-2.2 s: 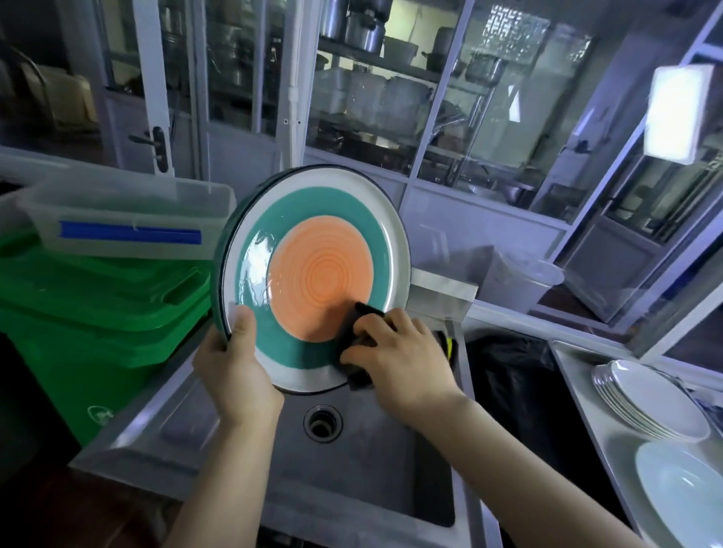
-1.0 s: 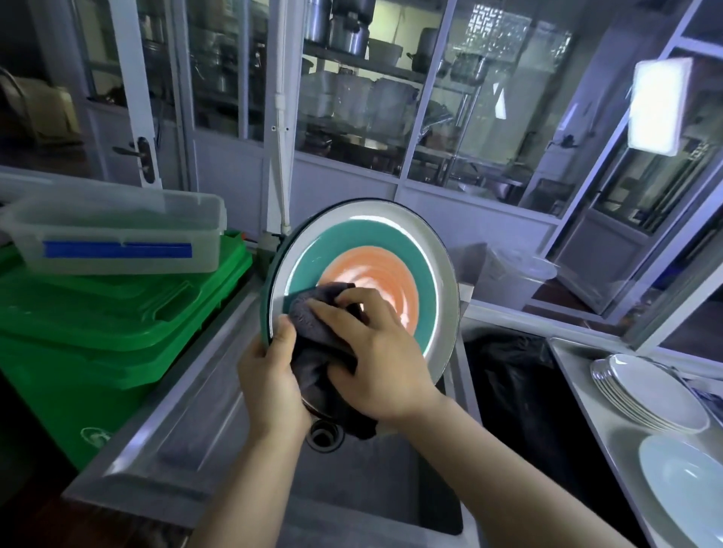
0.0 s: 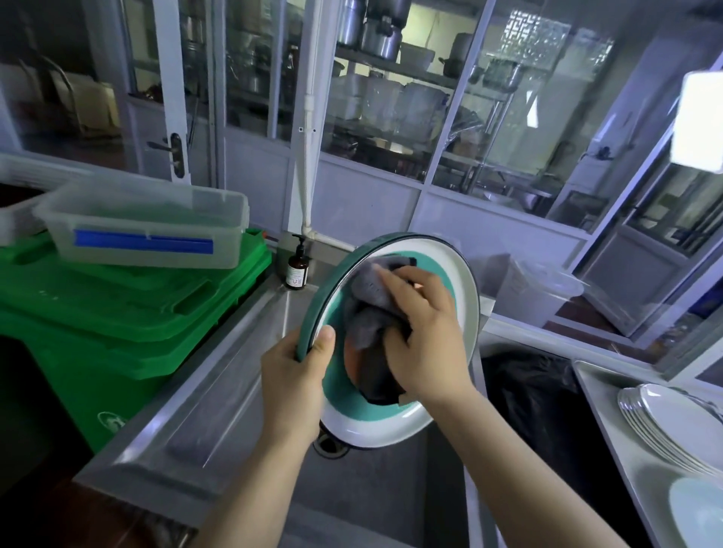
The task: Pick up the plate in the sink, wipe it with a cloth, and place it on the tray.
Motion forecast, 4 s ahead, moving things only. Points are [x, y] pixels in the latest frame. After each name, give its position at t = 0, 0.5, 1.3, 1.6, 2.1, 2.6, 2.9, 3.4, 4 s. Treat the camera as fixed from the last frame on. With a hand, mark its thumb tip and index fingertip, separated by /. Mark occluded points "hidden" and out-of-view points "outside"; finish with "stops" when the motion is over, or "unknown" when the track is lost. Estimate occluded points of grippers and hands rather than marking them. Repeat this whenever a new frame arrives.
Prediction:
teal and orange plate: [389, 340] [395, 340] [360, 317] [352, 316] [339, 319] [321, 322] [346, 326] [382, 333] [427, 343]
gray and yellow cloth: [373, 328] [353, 336] [417, 366] [410, 399] [431, 401] [482, 414] [452, 410] [437, 409] [488, 412]
left hand: [329, 328]/[323, 356] [322, 316]/[335, 341] [296, 312]/[298, 339] [286, 311]/[288, 357] [259, 321]/[271, 318] [251, 331]/[263, 327] [276, 336]/[287, 331] [315, 345]/[321, 334] [360, 320]/[357, 327]
right hand: [400, 321]/[379, 268] [372, 327]/[341, 292] [396, 414]/[386, 406] [429, 403]/[409, 355] [419, 393]/[454, 355] [489, 366]/[489, 364] [468, 357]/[448, 357] [436, 373]/[437, 370] [490, 381]/[500, 364]

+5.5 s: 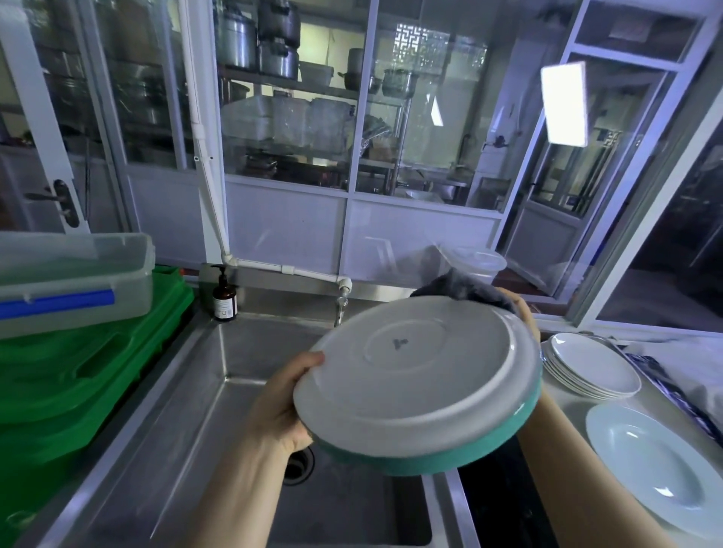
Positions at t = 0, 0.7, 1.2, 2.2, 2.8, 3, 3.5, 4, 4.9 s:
teal and orange plate: [416, 379] [332, 350] [332, 387] [339, 368] [339, 292] [350, 257] [358, 174] [332, 38] [299, 80]
gray and yellow cloth: [461, 289] [421, 338] [367, 331] [417, 355] [437, 311] [443, 263] [458, 166] [441, 170] [445, 141]
left hand: [331, 360]/[355, 361] [313, 370]/[298, 341] [340, 396]/[315, 390] [303, 382]/[292, 349] [268, 328]/[263, 291] [299, 239]/[275, 183] [372, 148]/[334, 106] outside/[204, 12] [204, 41]/[164, 9]
right hand: [491, 344]/[486, 339] [430, 321]/[423, 315] [359, 305]/[362, 265] [418, 304]/[401, 315] [425, 275]/[424, 274] [409, 251]/[429, 228] [409, 168]/[428, 121] [454, 103]/[436, 98] [432, 78]/[436, 72]

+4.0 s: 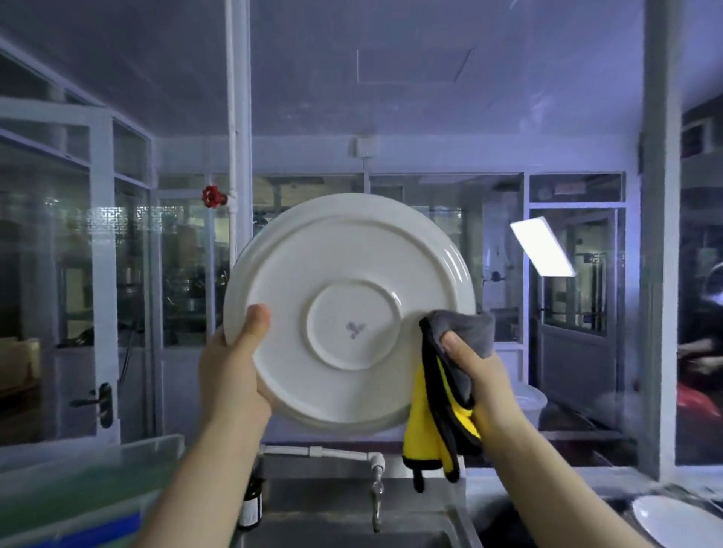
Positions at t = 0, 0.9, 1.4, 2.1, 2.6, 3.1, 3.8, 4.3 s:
teal and orange plate: [350, 313] [331, 349] [324, 310] [316, 328] [323, 300] [313, 313] [311, 346] [317, 373]
gray and yellow cloth: [447, 390] [445, 371] [410, 395] [417, 383] [423, 380] [393, 378] [352, 391] [351, 383]
left hand: [275, 307]/[264, 308] [268, 340]/[243, 323] [266, 354]/[264, 349] [234, 343]/[234, 333] [271, 358]/[263, 335] [255, 368]/[245, 351] [271, 385]/[257, 372] [288, 404]/[267, 387]
right hand: [445, 342]/[430, 331] [424, 335]/[426, 317] [397, 343]/[395, 340] [415, 324]/[412, 334] [413, 322]/[413, 320] [377, 347]/[449, 296] [318, 414]/[335, 316] [327, 374]/[326, 293]

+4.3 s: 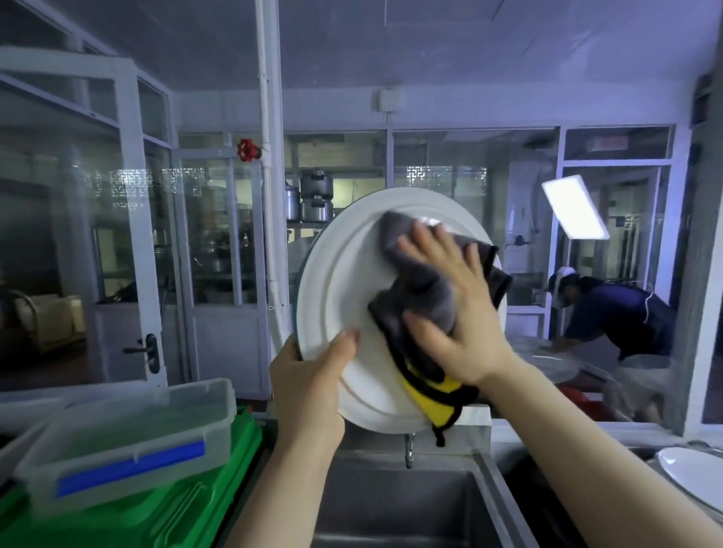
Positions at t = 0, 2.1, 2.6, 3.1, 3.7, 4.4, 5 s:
teal and orange plate: [390, 310] [390, 371] [395, 364] [400, 359] [386, 344] [408, 370] [363, 377]
gray and yellow cloth: [429, 316] [446, 396] [464, 421] [481, 444] [465, 408] [406, 355] [434, 414]
left hand: [364, 337]/[343, 322] [370, 415]/[367, 406] unknown
right hand: [407, 308]/[402, 231] [457, 345]/[447, 338] unknown

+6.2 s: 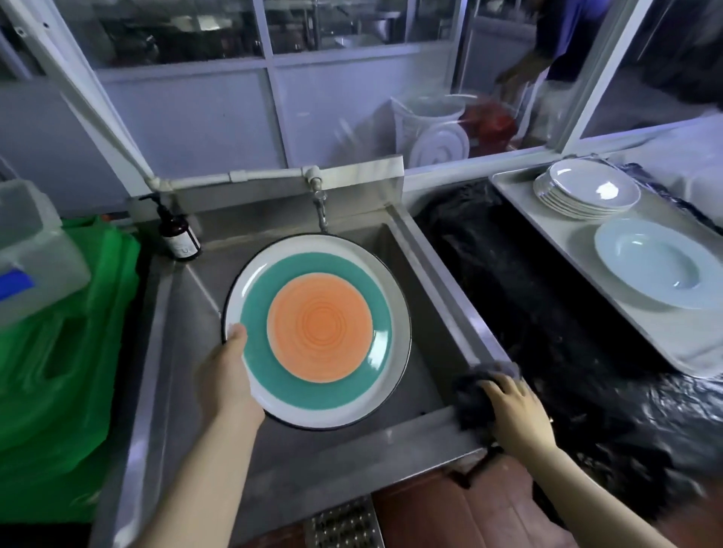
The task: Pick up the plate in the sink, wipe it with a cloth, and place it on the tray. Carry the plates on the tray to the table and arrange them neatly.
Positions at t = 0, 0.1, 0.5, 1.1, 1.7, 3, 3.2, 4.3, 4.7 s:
teal and orange plate: [319, 330] [324, 336] [371, 344] [525, 344] [642, 312] [660, 267] [660, 265] [707, 275] outside
gray and yellow cloth: [480, 395] [480, 394] [479, 396] [529, 434] [529, 434] hidden hidden hidden hidden
left hand: [243, 321]/[258, 333] [249, 327]/[264, 338] [302, 329]/[309, 342] [456, 312]/[461, 323] [575, 297]/[571, 304] [610, 268]/[600, 284] [608, 267]/[605, 288] [638, 277]/[652, 229] [695, 298]/outside
right hand: [494, 416]/[476, 380] [482, 426]/[472, 381] [481, 407]/[490, 371] [605, 390]/[601, 370] outside/[714, 332] outside/[712, 262] outside/[707, 257] outside outside

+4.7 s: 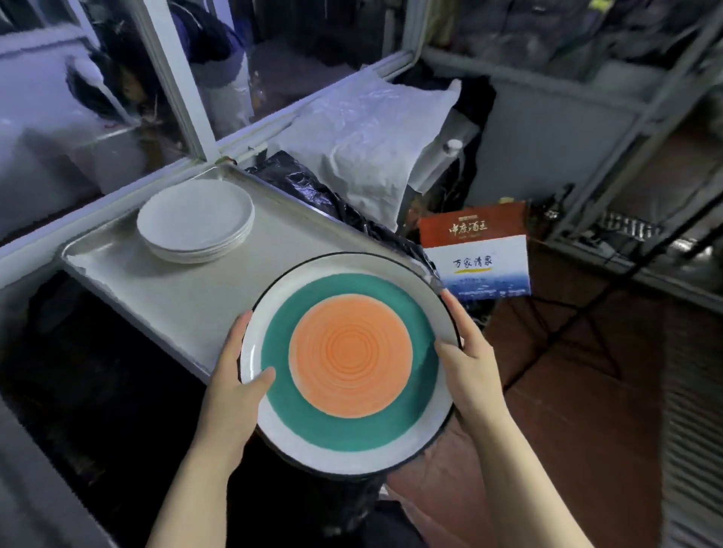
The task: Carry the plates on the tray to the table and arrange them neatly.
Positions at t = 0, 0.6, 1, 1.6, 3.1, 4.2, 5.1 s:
teal and orange plate: [350, 362] outside hidden hidden hidden hidden hidden
left hand: [270, 371]/[251, 307] outside unknown
right hand: [436, 348]/[437, 290] outside unknown

